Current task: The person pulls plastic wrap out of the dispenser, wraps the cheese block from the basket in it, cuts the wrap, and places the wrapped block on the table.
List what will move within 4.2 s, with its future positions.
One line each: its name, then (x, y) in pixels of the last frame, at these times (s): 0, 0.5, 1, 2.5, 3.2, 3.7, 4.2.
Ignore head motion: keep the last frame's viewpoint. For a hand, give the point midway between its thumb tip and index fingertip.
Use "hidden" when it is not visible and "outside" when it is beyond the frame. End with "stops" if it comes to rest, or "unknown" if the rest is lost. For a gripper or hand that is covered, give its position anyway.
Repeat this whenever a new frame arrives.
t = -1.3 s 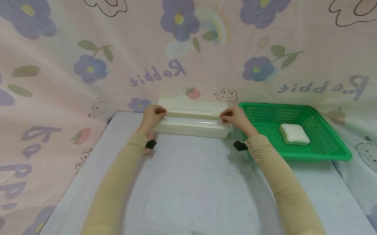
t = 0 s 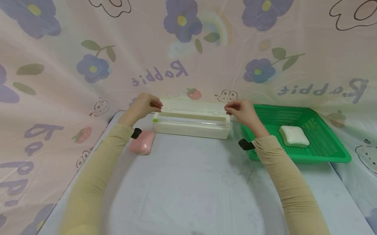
clear plastic wrap sheet: (193, 114) (193, 113) (194, 111) (193, 106) (190, 115) (186, 137) (187, 156)
left hand: (162, 109) (160, 104) (159, 100) (153, 86) (142, 98) (135, 145) (144, 193)
right hand: (227, 109) (229, 107) (232, 102) (243, 96) (247, 117) (243, 163) (230, 204)

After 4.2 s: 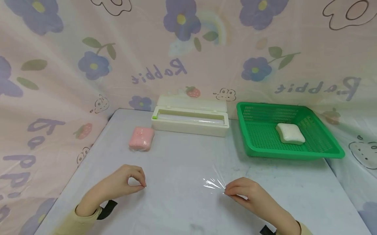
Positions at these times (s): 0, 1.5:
right hand: (230, 199) (234, 212)

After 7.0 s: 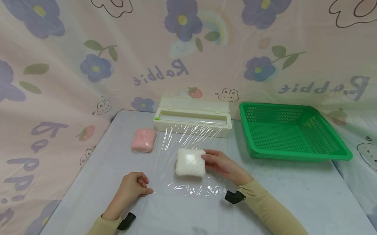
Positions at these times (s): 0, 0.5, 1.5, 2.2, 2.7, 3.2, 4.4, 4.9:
clear plastic wrap sheet: (191, 160) (190, 160) (190, 160) (190, 160) (190, 159) (189, 157) (190, 152) (191, 152)
left hand: (151, 190) (150, 190) (151, 189) (151, 190) (150, 190) (151, 186) (153, 159) (156, 161)
right hand: (202, 156) (200, 158) (202, 160) (218, 167) (223, 193) (223, 192) (222, 170) (222, 171)

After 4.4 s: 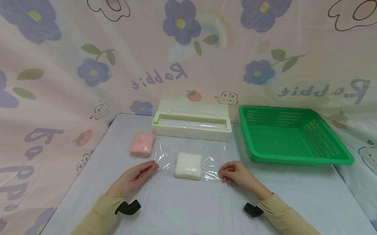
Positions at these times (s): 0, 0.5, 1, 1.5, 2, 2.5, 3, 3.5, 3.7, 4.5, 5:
clear plastic wrap sheet: (190, 157) (190, 156) (189, 157) (189, 157) (190, 155) (190, 154) (190, 152) (190, 148) (190, 144) (192, 139) (191, 139)
white cheese block: (188, 166) (188, 166) (188, 166) (188, 166) (188, 166) (189, 165) (189, 164) (188, 156) (189, 151) (190, 141) (188, 138)
left hand: (152, 164) (155, 166) (150, 165) (168, 173) (183, 177) (184, 173) (184, 170) (183, 155) (184, 148) (184, 132) (168, 137)
right hand: (222, 175) (223, 176) (229, 174) (214, 168) (199, 176) (198, 174) (198, 171) (198, 157) (200, 149) (205, 137) (218, 144)

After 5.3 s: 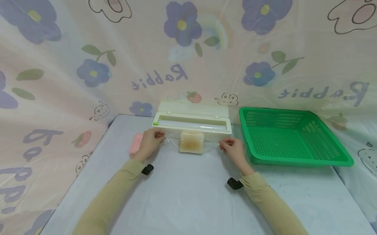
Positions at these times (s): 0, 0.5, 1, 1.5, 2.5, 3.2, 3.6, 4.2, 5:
small green cutter slider: (156, 124) (156, 124) (156, 124) (155, 124) (155, 123) (155, 123) (156, 123) (159, 123) (185, 126)
left hand: (166, 137) (166, 136) (153, 128) (154, 122) (159, 124) stops
right hand: (222, 143) (222, 140) (222, 140) (200, 118) (161, 117) (156, 121) (158, 121) (161, 122) (187, 125)

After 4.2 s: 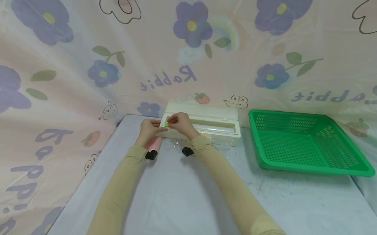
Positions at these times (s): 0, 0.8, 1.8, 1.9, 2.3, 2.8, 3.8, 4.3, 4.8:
small green cutter slider: (167, 125) (193, 128) (217, 131) (218, 131) (221, 132) (233, 133) (237, 134) stops
left hand: (166, 126) (166, 126) (165, 127) (165, 127) (165, 126) (165, 126) (163, 127) (164, 132) (174, 139)
right hand: (169, 124) (195, 127) (220, 131) (221, 131) (225, 131) (236, 132) (238, 132) (237, 152) (229, 147)

